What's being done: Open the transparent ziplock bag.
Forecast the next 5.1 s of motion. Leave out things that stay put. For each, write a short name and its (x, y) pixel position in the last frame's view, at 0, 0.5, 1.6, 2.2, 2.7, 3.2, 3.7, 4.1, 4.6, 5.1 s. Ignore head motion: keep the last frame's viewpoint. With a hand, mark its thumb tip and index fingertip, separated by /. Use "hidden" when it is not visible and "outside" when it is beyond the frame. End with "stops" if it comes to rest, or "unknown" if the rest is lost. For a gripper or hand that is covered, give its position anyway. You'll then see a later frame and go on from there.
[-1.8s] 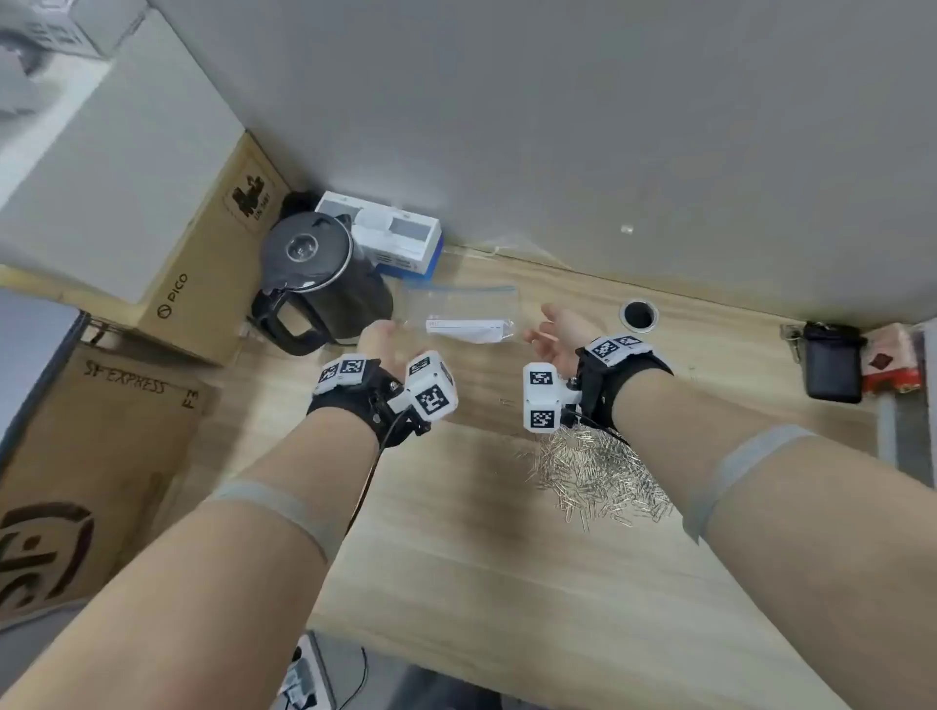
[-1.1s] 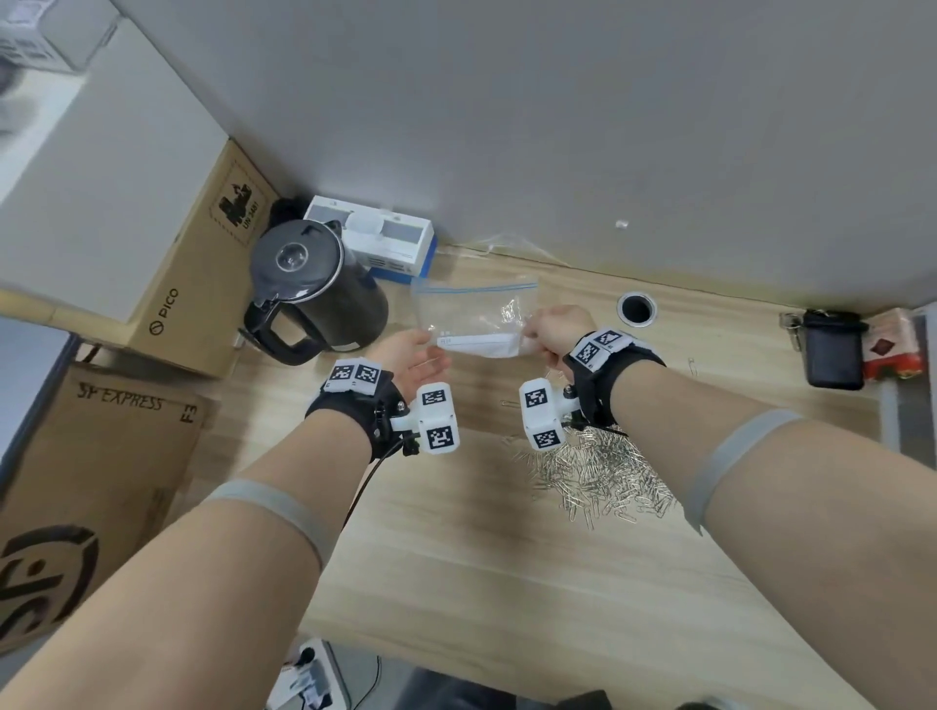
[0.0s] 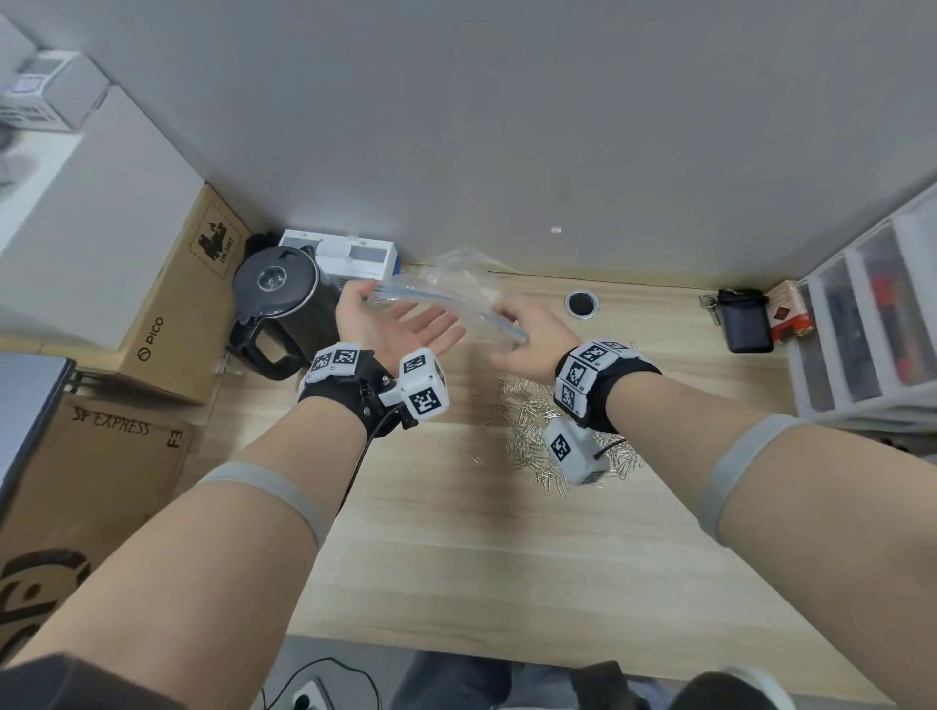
transparent ziplock bag: (457, 293) (468, 289) (477, 307) (471, 307) (473, 302) (484, 315) (485, 321) (486, 334) (478, 337) (492, 332)
left hand: (391, 284)/(426, 299) (459, 269)/(465, 305) (475, 308)/(476, 316) (488, 326)/(483, 341) (475, 320)/(473, 334) (453, 335)/(452, 341) (456, 328)/(467, 303) (432, 314)/(429, 327) (432, 316)/(418, 337) (411, 297)/(420, 334)
right hand: (484, 354)/(490, 324) (484, 302)/(489, 322) (485, 312)/(485, 315) (485, 342)/(497, 338) (489, 331)/(501, 330) (510, 332)/(523, 328) (482, 328)/(498, 307) (519, 313)/(511, 318) (526, 330)/(520, 303) (531, 321)/(504, 297)

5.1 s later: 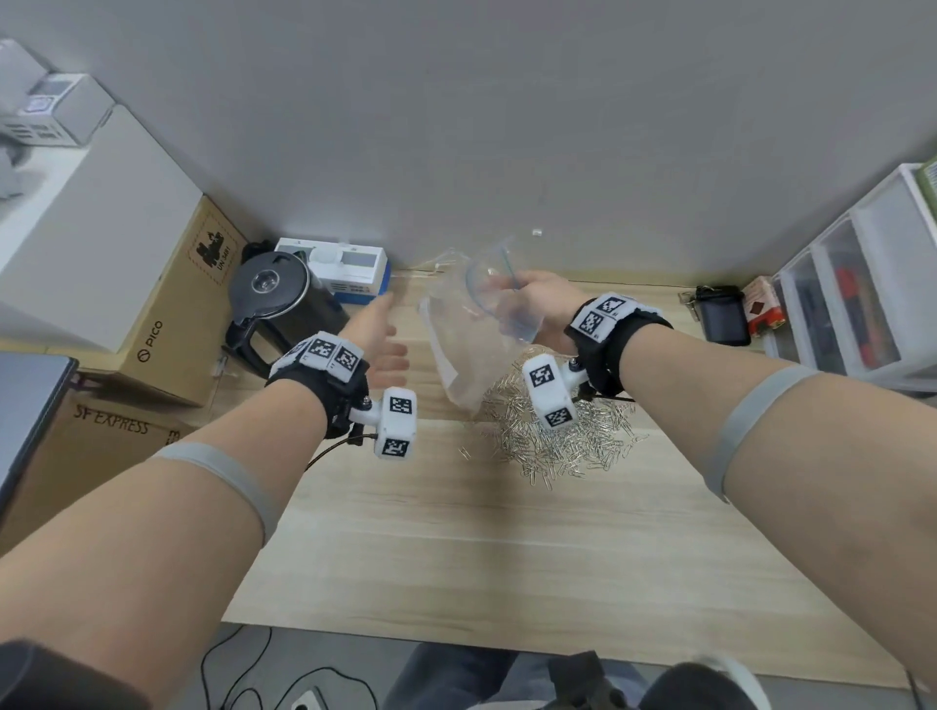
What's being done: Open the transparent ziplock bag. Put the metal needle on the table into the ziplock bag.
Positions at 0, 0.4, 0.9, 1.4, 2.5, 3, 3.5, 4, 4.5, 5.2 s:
transparent ziplock bag: (471, 325) (471, 324) (461, 362) (461, 393) (457, 419) (461, 425) (460, 419) (469, 416) (469, 425) (422, 427)
bunch of small metal needles: (559, 426) (559, 426) (559, 426) (559, 426) (559, 426) (535, 400) (532, 404) (536, 402) (525, 413) (537, 406)
left hand: (396, 295)/(407, 332) (406, 330)/(418, 343) (451, 346)/(401, 293) (472, 429)/(458, 336) (470, 451)/(463, 368) (468, 455)/(460, 375) (470, 453)/(464, 370) (477, 451)/(468, 366) (495, 450)/(482, 360) (448, 448)/(440, 397)
right hand: (509, 315)/(482, 292) (516, 322)/(504, 314) (504, 360)/(500, 353) (484, 389)/(478, 382) (533, 440)/(540, 383) (518, 444)/(521, 392) (548, 420)/(532, 409) (518, 400)/(518, 398) (484, 409)/(474, 411) (419, 406)/(420, 402)

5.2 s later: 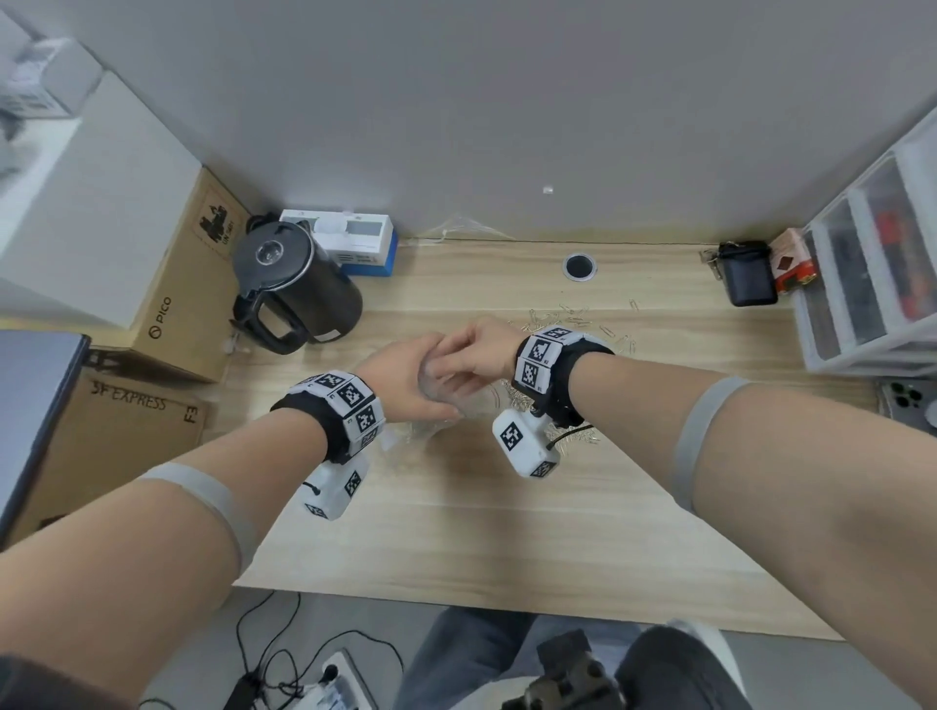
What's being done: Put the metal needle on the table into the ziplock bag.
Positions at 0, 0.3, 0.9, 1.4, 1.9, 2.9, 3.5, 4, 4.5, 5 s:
transparent ziplock bag: (433, 395) (393, 421) (403, 425) (436, 405) (444, 398) (448, 402) (459, 410) (466, 411) (465, 413) (475, 425)
bunch of small metal needles: (549, 373) (549, 373) (549, 373) (549, 373) (553, 385) (550, 391) (547, 393) (544, 403) (544, 405) (535, 402)
left hand: (460, 415)/(451, 364) (396, 435)/(392, 370) (412, 442)/(405, 377) (445, 419)/(440, 358) (457, 407)/(453, 349) (463, 414)/(455, 353) (472, 424)/(471, 360) (476, 428)/(481, 368) (477, 433)/(476, 360) (491, 446)/(483, 367)
right hand: (430, 373)/(430, 369) (472, 360)/(461, 359) (500, 402)/(486, 407) (498, 371)/(480, 363) (522, 373)/(521, 382) (533, 352)/(533, 322) (549, 447)/(523, 371) (532, 416)/(525, 388) (546, 397)/(535, 395) (489, 417)/(483, 410)

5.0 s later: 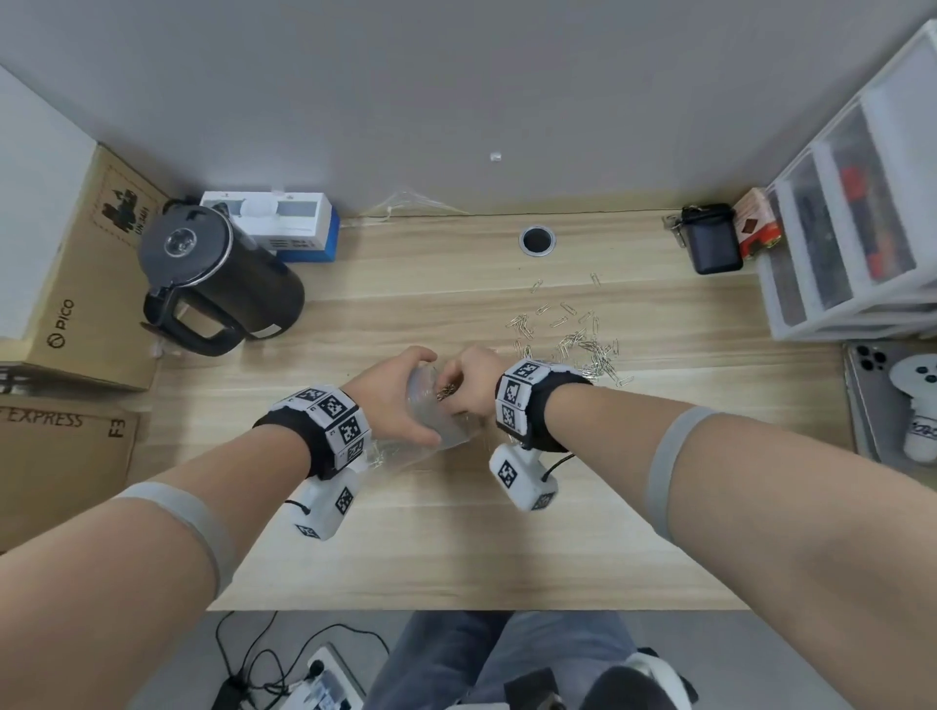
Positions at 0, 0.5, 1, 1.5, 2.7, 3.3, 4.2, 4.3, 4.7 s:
transparent ziplock bag: (427, 422) (427, 426) (423, 432) (418, 438) (418, 435) (421, 431) (398, 441) stops
bunch of small metal needles: (490, 392) (518, 387) (526, 393) (500, 391) (496, 389) (477, 401) (494, 397) stops
left hand: (445, 443)/(435, 357) (437, 450)/(430, 367) (436, 449)/(434, 370) (433, 458)/(433, 377) (432, 456)/(429, 379) (434, 462)/(431, 372) (415, 459)/(408, 371) (413, 458)/(406, 371) (413, 447)/(410, 371)
right hand: (443, 411)/(436, 404) (474, 374)/(469, 364) (561, 436)/(592, 355) (512, 431)/(520, 358) (513, 403)/(502, 401) (450, 433)/(436, 425) (523, 356)/(532, 336) (543, 345)/(569, 323) (537, 347)/(556, 341)

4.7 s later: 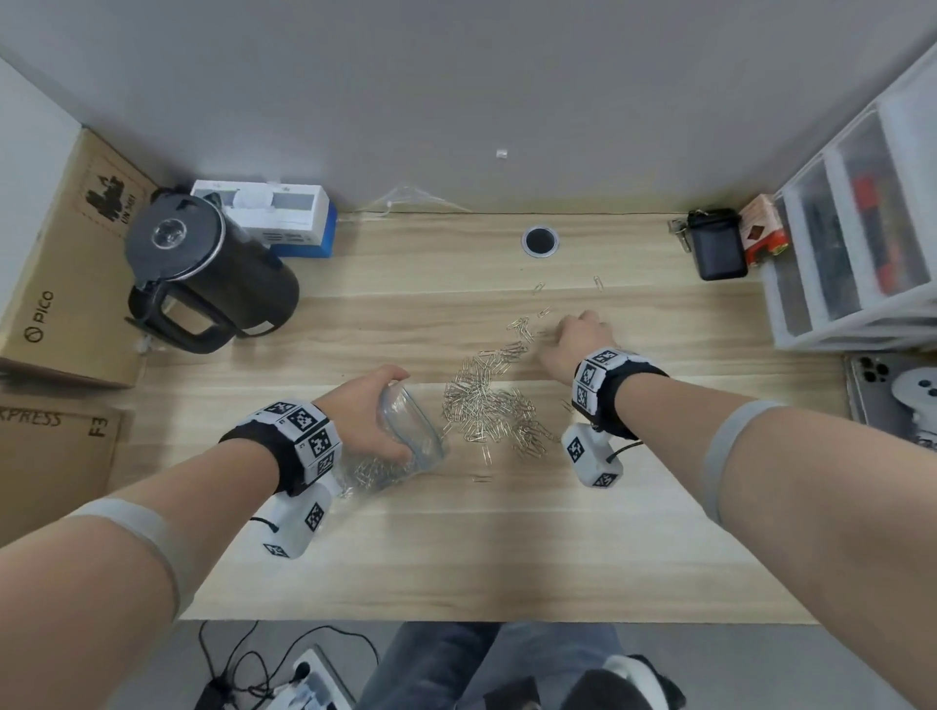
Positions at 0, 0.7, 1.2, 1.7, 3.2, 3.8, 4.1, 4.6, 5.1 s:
transparent ziplock bag: (395, 442) (399, 423) (397, 424) (394, 438) (404, 464) (404, 463) (401, 463) (393, 463) (393, 464)
left hand: (411, 451)/(409, 372) (420, 425)/(416, 358) (418, 425)/(412, 357) (410, 449)/(405, 373) (418, 474)/(425, 396) (417, 475)/(423, 397) (412, 478)/(417, 397) stops
right hand: (540, 351)/(558, 344) (561, 299)/(580, 279) (517, 349)/(532, 354) (514, 350)/(521, 323) (549, 388)/(571, 377) (512, 410)/(537, 397) (540, 443)/(560, 378) (528, 430)/(521, 375) (502, 438)/(494, 372)

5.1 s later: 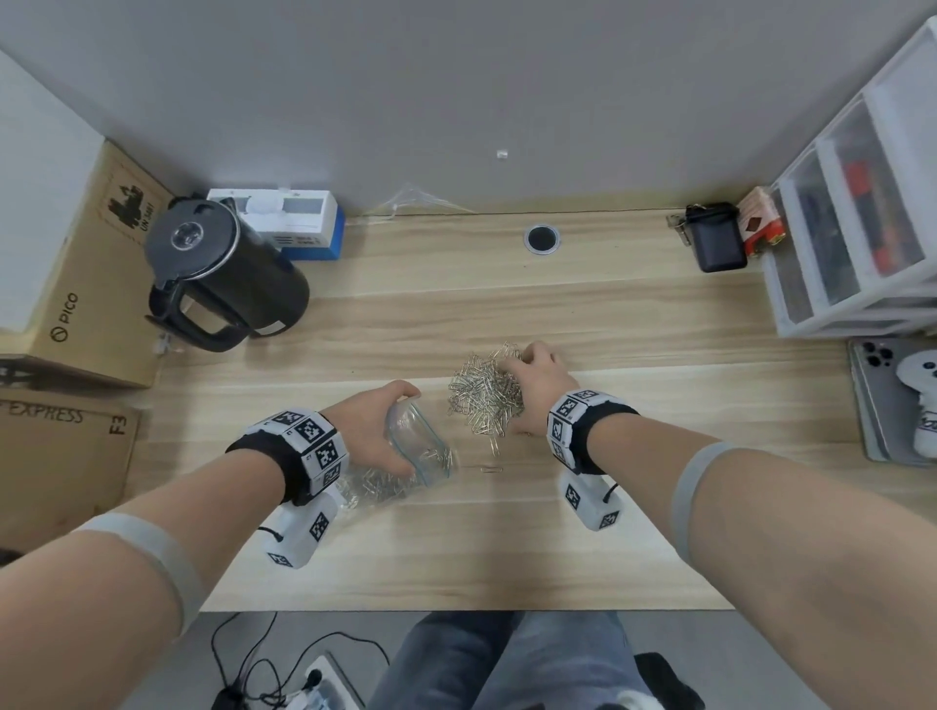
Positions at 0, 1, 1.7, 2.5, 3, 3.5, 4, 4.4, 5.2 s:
bunch of small metal needles: (488, 392) (480, 389) (467, 402) (484, 393) (484, 393) (479, 395) (486, 395) (474, 389) (461, 402)
left hand: (415, 470)/(418, 392) (415, 454)/(420, 385) (415, 471)/(424, 402) (411, 482)/(418, 413) (410, 487)/(418, 422) (409, 486)/(416, 424) (410, 484)/(416, 425) (412, 483)/(414, 416) (413, 482)/(414, 417)
right hand: (509, 430)/(500, 366) (504, 397)/(486, 400) (429, 446)/(419, 443) (493, 457)/(486, 466) (533, 406)/(523, 408) (523, 419)/(512, 430) (517, 456)/(521, 367) (484, 435)/(479, 357) (479, 452)/(440, 393)

